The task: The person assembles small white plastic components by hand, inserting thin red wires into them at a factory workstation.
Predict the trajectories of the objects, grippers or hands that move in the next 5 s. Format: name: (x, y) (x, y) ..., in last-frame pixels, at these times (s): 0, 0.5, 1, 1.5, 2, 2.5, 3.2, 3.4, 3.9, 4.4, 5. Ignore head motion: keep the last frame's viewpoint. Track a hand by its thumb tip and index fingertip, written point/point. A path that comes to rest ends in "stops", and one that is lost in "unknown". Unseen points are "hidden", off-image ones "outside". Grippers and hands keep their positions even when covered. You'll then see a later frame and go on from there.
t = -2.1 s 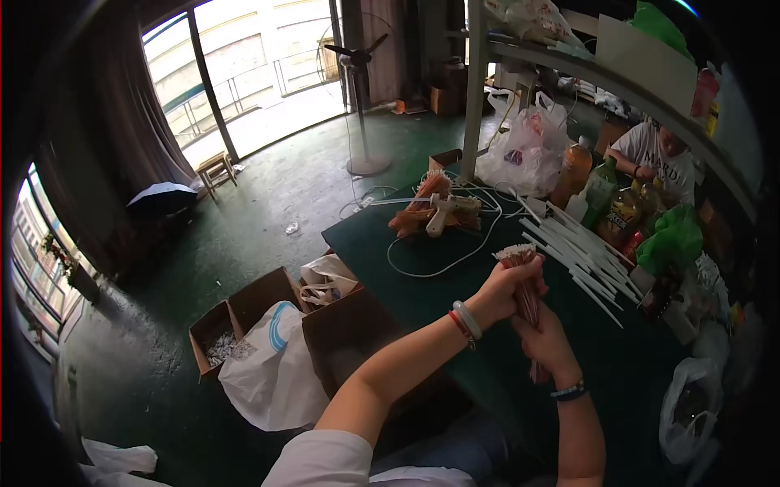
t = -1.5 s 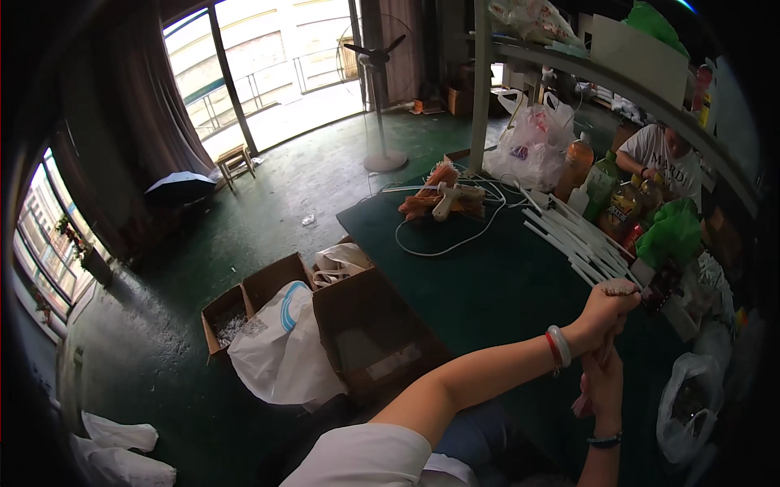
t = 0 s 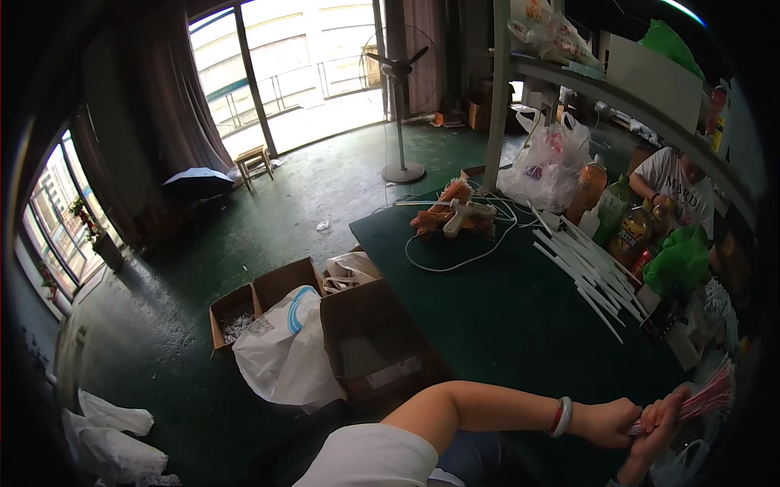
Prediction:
bundle of red and white wires: (682, 408) (687, 417) (677, 414) (667, 443) (654, 399) (644, 428) (626, 452) (623, 455) (648, 456) (646, 465) (634, 463)
left hand: (626, 439)/(626, 431) (621, 455)/(609, 457) (625, 451)/(656, 395) (612, 474)/(630, 455) (605, 449)/(605, 446) (614, 427)/(620, 418) (604, 458)/(613, 452) (598, 470)/(603, 464) (581, 472)/(595, 473) (660, 376)/(662, 374) (674, 373)/(675, 362)
right hand: (679, 393)/(675, 388) (692, 400)/(688, 389) (668, 404)/(666, 402) (683, 420)/(683, 400) (623, 409)/(605, 405) (679, 394)/(658, 417) (668, 416)/(652, 429) (661, 417)/(648, 432) (697, 435)/(690, 442) (676, 445)/(662, 457) (661, 438)/(649, 454)

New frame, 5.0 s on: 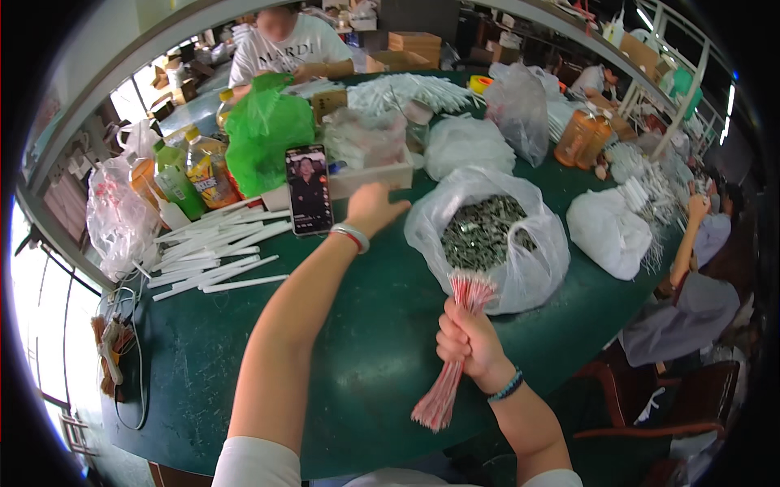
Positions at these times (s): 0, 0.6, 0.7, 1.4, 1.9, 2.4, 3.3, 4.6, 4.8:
bundle of red and white wires: (453, 356) (419, 398) (401, 435) (380, 480) (358, 476) (372, 460) (382, 398) (343, 299) (350, 296)
left hand: (402, 206)/(393, 195) (408, 415)/(394, 410) (394, 438)/(379, 431) (369, 460)/(354, 443) (361, 471)/(384, 459) (388, 445)/(360, 438) (363, 451)/(360, 387) (293, 340)/(326, 367) (296, 334)/(326, 363)
right hand: (454, 301)/(462, 324) (423, 304)/(423, 337) (418, 325)/(417, 346) (405, 374)/(423, 385) (374, 385)/(362, 408) (367, 389)/(370, 410) (384, 337)/(385, 359) (416, 281)/(418, 271) (420, 279)/(422, 270)

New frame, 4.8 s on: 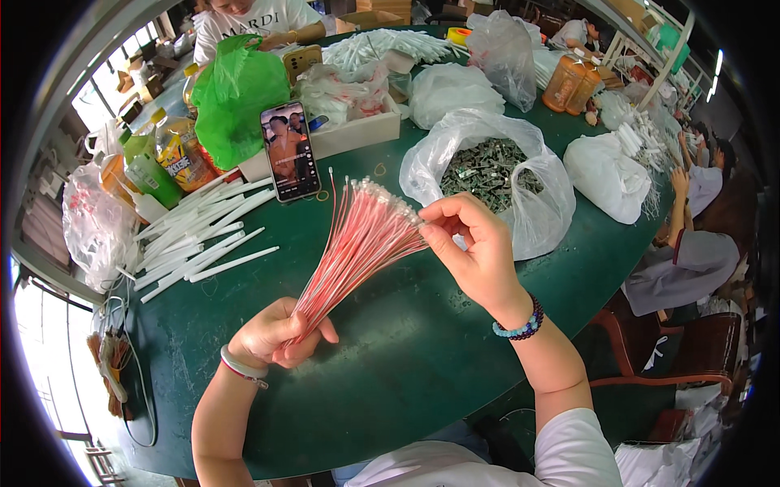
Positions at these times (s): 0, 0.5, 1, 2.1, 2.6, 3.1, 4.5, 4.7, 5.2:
bundle of red and white wires: (351, 256) (356, 274) (344, 270) (339, 246) stops
white tapered plastic tube: hidden hidden (229, 266) (238, 290) (230, 327) stops
left hand: (292, 312)/(330, 340) (339, 310)/(299, 276) (350, 332)/(320, 266) (231, 292)/(231, 286) (225, 318)/(214, 300) (228, 305)/(220, 298) (198, 250)/(195, 241) (217, 255)/(207, 243) (203, 302)/(202, 290)
right hand: (425, 231)/(426, 220) (346, 305)/(337, 257) (366, 315)/(354, 259) (383, 255)/(385, 249) (262, 262)/(253, 248) (228, 212)/(231, 212) (585, 457)/(582, 459) (566, 467)/(565, 467) (533, 442)/(524, 415)

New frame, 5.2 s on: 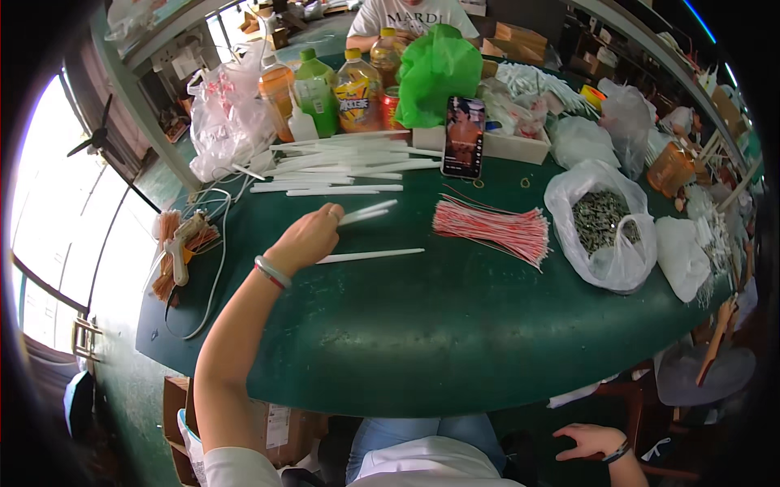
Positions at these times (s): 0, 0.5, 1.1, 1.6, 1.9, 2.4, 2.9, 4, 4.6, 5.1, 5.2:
bunch of white plastic tubes: (347, 219) (333, 225) (326, 240) (303, 241) (295, 221) (292, 233) (288, 234) (320, 246) (300, 210) (301, 200) (301, 203)
left hand: (332, 230)/(335, 220) (330, 228)/(340, 212) (320, 242)/(331, 224) (296, 242)/(306, 223) (288, 225)/(300, 205) (289, 238)/(294, 221) (278, 237)/(289, 220) (334, 261)/(333, 238) (297, 217)/(309, 200) (298, 206)/(313, 187) (298, 207)/(309, 192)
right hand: (555, 462)/(552, 438) (395, 199)/(395, 186) (415, 195)/(416, 187) (416, 186)/(413, 177) (416, 187)/(412, 181) (407, 185)/(405, 179) (393, 189)/(388, 175) (337, 216)/(342, 206) (387, 166)/(389, 153) (392, 185)/(392, 175) (391, 184)/(391, 176)

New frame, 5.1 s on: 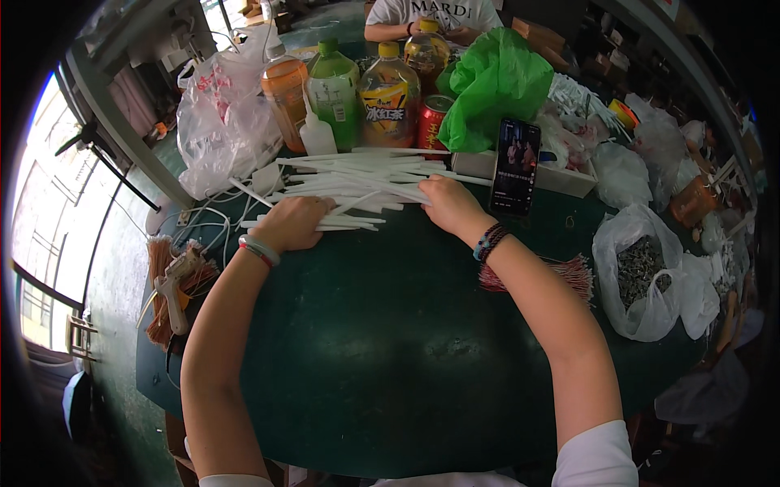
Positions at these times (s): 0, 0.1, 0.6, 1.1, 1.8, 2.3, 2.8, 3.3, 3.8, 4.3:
bunch of white plastic tubes: (317, 223) (317, 227) (321, 255) (319, 260) (328, 272) (319, 275) (325, 260) (362, 308) (373, 324) (428, 337)
bunch of white plastic tubes: (390, 186) (390, 186) (355, 198) (358, 202) (335, 178) (441, 164) (459, 241) (427, 279) hidden hidden
left hand: (313, 230)/(331, 206) (313, 232)/(326, 213) (320, 269)/(326, 249) (311, 275)/(317, 256) (323, 275)/(331, 263) (315, 281)/(329, 262) (324, 274)/(328, 253) (407, 324)/(401, 307) (419, 332)/(408, 300) (468, 357)/(466, 316)
right hand: (424, 207)/(425, 194) (424, 205)/(424, 196) (372, 216)/(381, 203) (367, 214)/(367, 210) (358, 215)/(360, 199) (423, 202)/(428, 197) (440, 280)/(446, 263) (404, 321)/(417, 290) (426, 374)/(424, 286) (408, 390)/(412, 357)

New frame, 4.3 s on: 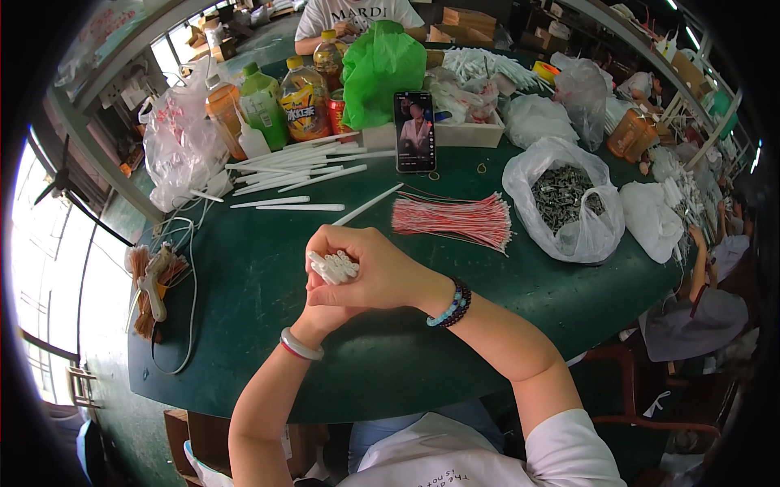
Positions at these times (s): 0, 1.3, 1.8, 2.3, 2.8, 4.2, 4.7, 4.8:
bunch of white plastic tubes: (333, 267) (399, 264) (406, 263) (404, 262) (411, 263) (411, 257) (414, 257) (417, 268)
left hand: (385, 291)/(372, 253) (414, 287)/(409, 268) (424, 286)/(419, 266) (425, 286)/(419, 263) (426, 285)/(424, 262) (428, 280)/(416, 267) (428, 283)/(421, 260) (429, 291)/(429, 261)
right hand: (312, 303)/(311, 275) (406, 271)/(399, 244) (439, 251)/(440, 243) (436, 255)/(429, 248) (436, 249)/(431, 244) (432, 248)/(441, 236) (434, 250)/(443, 238) (437, 281)/(442, 270)

